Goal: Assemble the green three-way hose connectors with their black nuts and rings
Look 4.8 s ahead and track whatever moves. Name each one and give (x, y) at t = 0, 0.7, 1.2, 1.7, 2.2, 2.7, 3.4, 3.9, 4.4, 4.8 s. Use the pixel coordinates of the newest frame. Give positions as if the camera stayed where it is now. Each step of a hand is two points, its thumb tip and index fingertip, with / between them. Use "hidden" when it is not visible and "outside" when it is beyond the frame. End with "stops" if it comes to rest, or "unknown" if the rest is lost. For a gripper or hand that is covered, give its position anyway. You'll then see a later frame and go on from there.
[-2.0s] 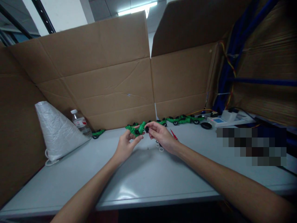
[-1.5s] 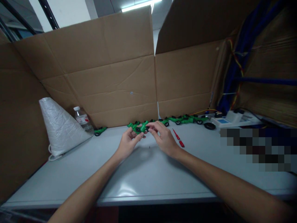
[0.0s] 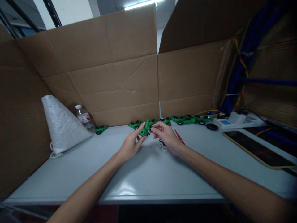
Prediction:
left hand: (146, 138)/(145, 124) (149, 138)/(151, 137) (145, 134)/(148, 138) (150, 136)/(148, 135) (150, 137)/(147, 138) (148, 137)/(146, 136) (146, 140)/(147, 133) (146, 139)/(145, 128) (144, 136)/(143, 133) (143, 133)/(142, 135)
right hand: (151, 128)/(153, 129) (151, 127)/(153, 129) (153, 131)/(152, 133) (152, 128)/(153, 131) (152, 133)/(152, 135) stops

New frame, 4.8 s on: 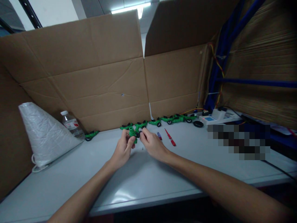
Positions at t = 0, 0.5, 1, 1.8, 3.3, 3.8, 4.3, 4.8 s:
left hand: (133, 137)/(132, 139) (133, 135)/(133, 138) (130, 130)/(131, 138) (136, 138)/(133, 141) (136, 140)/(131, 141) (132, 132)/(132, 139) (134, 136)/(133, 139) (138, 142)/(135, 140)

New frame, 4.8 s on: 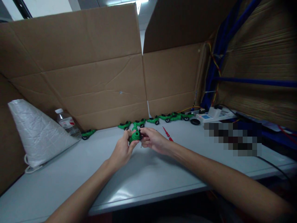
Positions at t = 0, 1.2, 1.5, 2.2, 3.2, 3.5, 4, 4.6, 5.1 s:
green plastic toy-like body: (135, 134) (132, 132) (133, 132) (134, 132) (129, 136) (130, 140) (133, 143) (136, 144) (135, 146)
left hand: (137, 140)/(133, 138) (133, 132)/(131, 137) (135, 135)/(132, 137) (135, 137)/(132, 139) (126, 129)/(129, 140) (131, 133)/(130, 145) (133, 138)/(128, 147) (138, 147)/(139, 142) (139, 148)/(139, 145)
right hand: (139, 132)/(143, 135) (141, 136)/(143, 138) (140, 135)/(143, 140) (139, 132)/(143, 138) (143, 146)/(143, 150) (144, 144)/(144, 148) (144, 144)/(142, 147) (141, 134)/(141, 136) (138, 141)/(139, 143)

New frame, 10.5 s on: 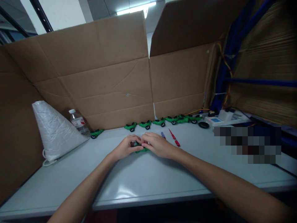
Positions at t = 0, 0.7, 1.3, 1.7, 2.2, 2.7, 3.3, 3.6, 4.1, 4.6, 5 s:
purple-handled screwdriver: (163, 136) (163, 136) (163, 136) (163, 136) (163, 136) (163, 136) (163, 136) (163, 136) (163, 141) (151, 126) (148, 128)
right hand: (143, 144)/(144, 146) (143, 144)/(145, 146) (142, 144)/(144, 146) (143, 145)/(144, 147) (151, 131)/(151, 133) (165, 126)/(166, 126) (162, 130)/(165, 129) (162, 131)/(165, 130) (160, 135)/(164, 132) (154, 119)/(154, 119) (149, 128)/(146, 126)

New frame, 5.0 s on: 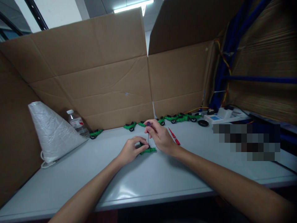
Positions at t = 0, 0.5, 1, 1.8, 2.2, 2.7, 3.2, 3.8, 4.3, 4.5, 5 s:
purple-handled screwdriver: (148, 128) (149, 126) (145, 128) (144, 128) (143, 130) (144, 131) (143, 131) stops
right hand: (148, 127)/(145, 126) (146, 126)/(149, 126) (145, 127)/(146, 127) (147, 124)/(143, 127) (145, 127)/(143, 128) (145, 127)/(142, 130) (145, 127)/(141, 130) (146, 126)/(141, 131) (145, 127)/(141, 132) (142, 134)/(143, 132) (142, 133)/(145, 131)

